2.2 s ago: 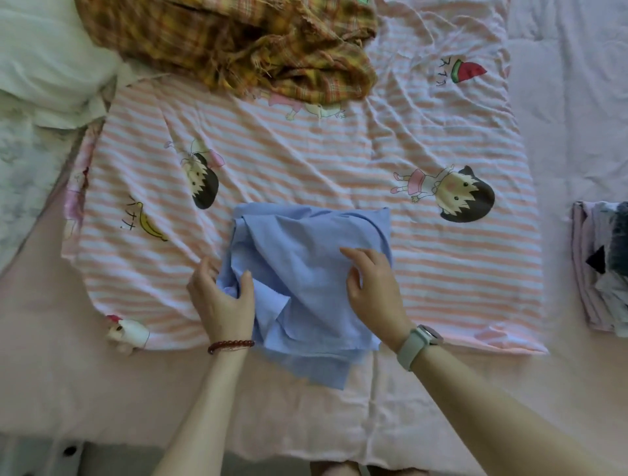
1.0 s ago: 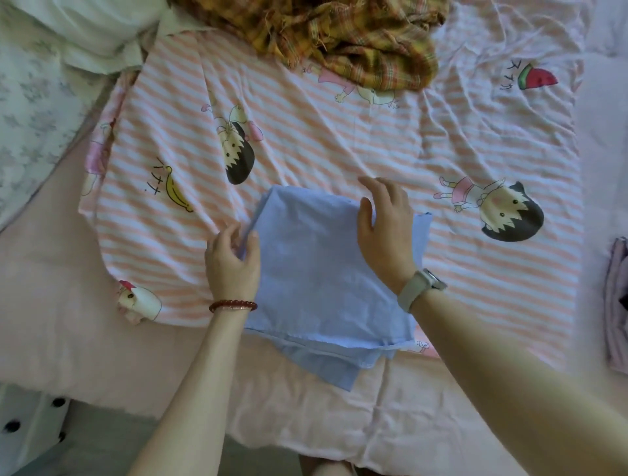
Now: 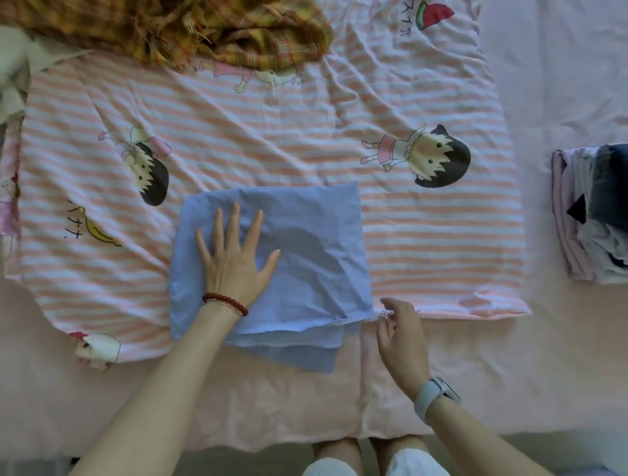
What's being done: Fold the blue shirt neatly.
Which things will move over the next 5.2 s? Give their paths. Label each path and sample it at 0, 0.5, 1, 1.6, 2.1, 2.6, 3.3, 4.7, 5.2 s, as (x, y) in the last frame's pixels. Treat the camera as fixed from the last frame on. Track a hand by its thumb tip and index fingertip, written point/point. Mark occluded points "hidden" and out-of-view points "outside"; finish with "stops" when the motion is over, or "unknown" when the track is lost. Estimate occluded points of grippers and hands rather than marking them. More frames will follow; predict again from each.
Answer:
light blue folded shirt: (275, 267) (273, 268) (273, 267) (280, 268) (287, 269) (335, 303) outside outside outside
left hand: (276, 250)/(257, 208) (298, 250)/(284, 209) (250, 247)/(221, 212) (201, 244)/(191, 255) (228, 250)/(224, 242) (278, 291)/(260, 272) outside outside outside
right hand: (381, 321)/(379, 305) (382, 318)/(387, 319) (381, 292)/(392, 269) (339, 254)/(351, 244) (342, 250)/(357, 235) (413, 279)/(422, 260) outside outside outside

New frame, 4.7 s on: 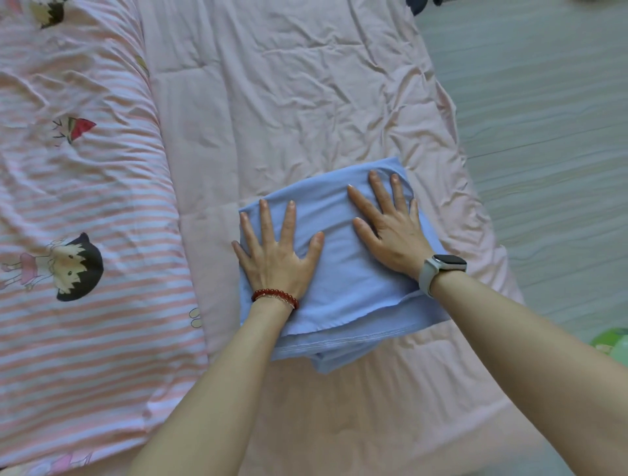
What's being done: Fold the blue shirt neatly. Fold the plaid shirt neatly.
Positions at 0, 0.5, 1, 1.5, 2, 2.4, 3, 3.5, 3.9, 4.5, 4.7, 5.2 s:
left hand: (318, 234)/(288, 201) (299, 268)/(289, 229) (495, 419)/(481, 350) outside outside outside outside outside outside outside outside outside
right hand: (354, 217)/(352, 181) (439, 276)/(432, 247) outside outside outside outside outside outside outside outside outside outside

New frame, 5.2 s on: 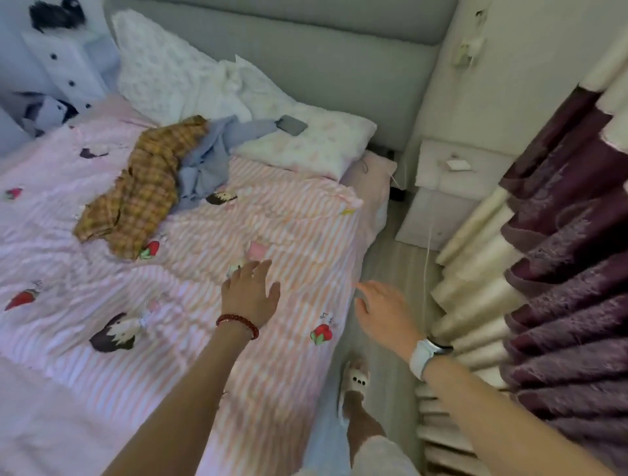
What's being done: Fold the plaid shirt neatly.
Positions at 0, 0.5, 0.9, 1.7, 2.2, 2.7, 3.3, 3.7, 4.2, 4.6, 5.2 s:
yellow plaid shirt: (142, 188) (142, 188) (142, 188) (207, 213) (275, 226) (265, 210) (141, 44) (178, 151) (222, 240) (224, 230) (224, 228)
left hand: (276, 282)/(268, 260) (227, 191)/(215, 185) (170, 179)/(147, 171) (226, 230)/(199, 233) (278, 230)/(264, 241) (218, 203)/(227, 210) outside (80, 108)/(95, 116) (196, 261)/(183, 265) (173, 220)/(138, 218) (157, 202)/(152, 209)
right hand: (357, 298)/(352, 282) (285, 170)/(275, 168) (231, 161)/(223, 160) (219, 195)/(211, 197) (291, 192)/(284, 193) (255, 160)/(252, 165) outside (154, 53)/(158, 65) (225, 187)/(224, 190) (195, 157)/(200, 141) (211, 187)/(206, 197)

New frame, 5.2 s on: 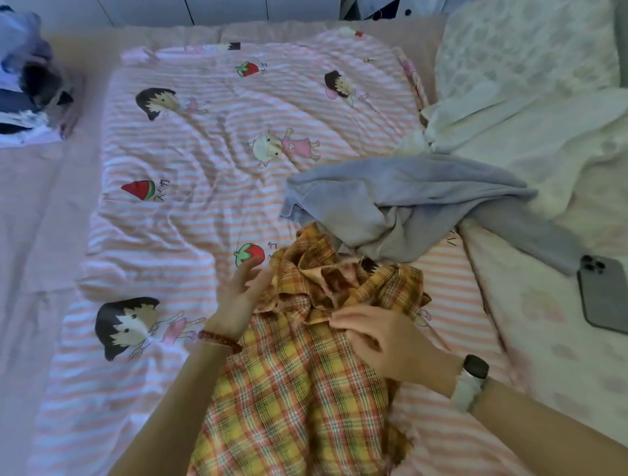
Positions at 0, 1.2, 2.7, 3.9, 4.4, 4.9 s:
yellow plaid shirt: (309, 363) (299, 401) hidden (212, 362) (224, 405) (179, 438)
left hand: (270, 263)/(268, 253) (296, 289)/(285, 283) unknown
right hand: (345, 330)/(327, 323) (345, 380)/(323, 362) unknown

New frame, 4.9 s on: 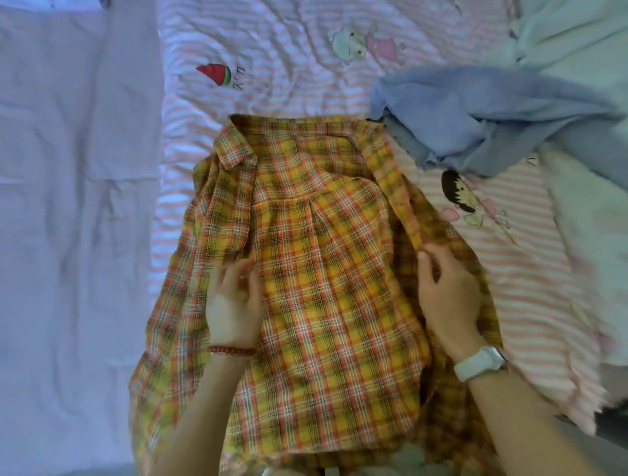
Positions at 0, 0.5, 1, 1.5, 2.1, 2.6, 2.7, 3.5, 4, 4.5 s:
yellow plaid shirt: (319, 299) (317, 289) (362, 334) (337, 316) (344, 330) (354, 337) (342, 329) (336, 309) (329, 290) (337, 260)
left hand: (252, 268)/(251, 259) (390, 318)/(387, 335) (431, 322)/(427, 316) (390, 405)/(385, 424) (370, 421)/(365, 423) (333, 441)/(346, 464) (329, 438)/(335, 436) (328, 377)/(324, 372) (353, 165)/(333, 169) (326, 101)/(333, 111)
right hand: (425, 252)/(420, 242) (419, 377)/(425, 359) (527, 422)/(511, 396) (507, 397)/(503, 378) (541, 412)/(534, 407) (568, 419)/(555, 418) (571, 417)/(557, 410) (480, 372)/(487, 340) (396, 243)/(394, 223) (369, 233)/(367, 212)

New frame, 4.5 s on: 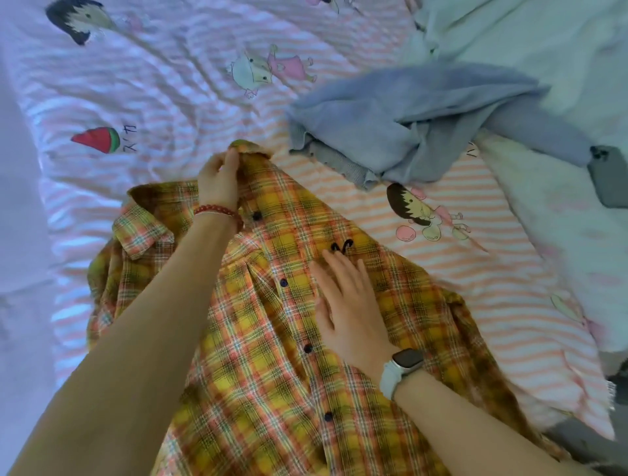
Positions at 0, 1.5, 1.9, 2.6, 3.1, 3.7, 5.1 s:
yellow plaid shirt: (289, 334) (281, 368) (261, 384) (235, 426) (256, 424) (293, 412) (299, 455)
left hand: (231, 148)/(241, 159) (193, 257)/(180, 248) (178, 442)/(126, 432) (175, 425)/(132, 435) outside outside outside
right hand: (318, 292)/(312, 264) (284, 370)/(279, 347) (163, 343)/(180, 332) (94, 381)/(130, 381) (166, 304)/(159, 304) (249, 313)/(253, 299) (295, 310)/(291, 290)

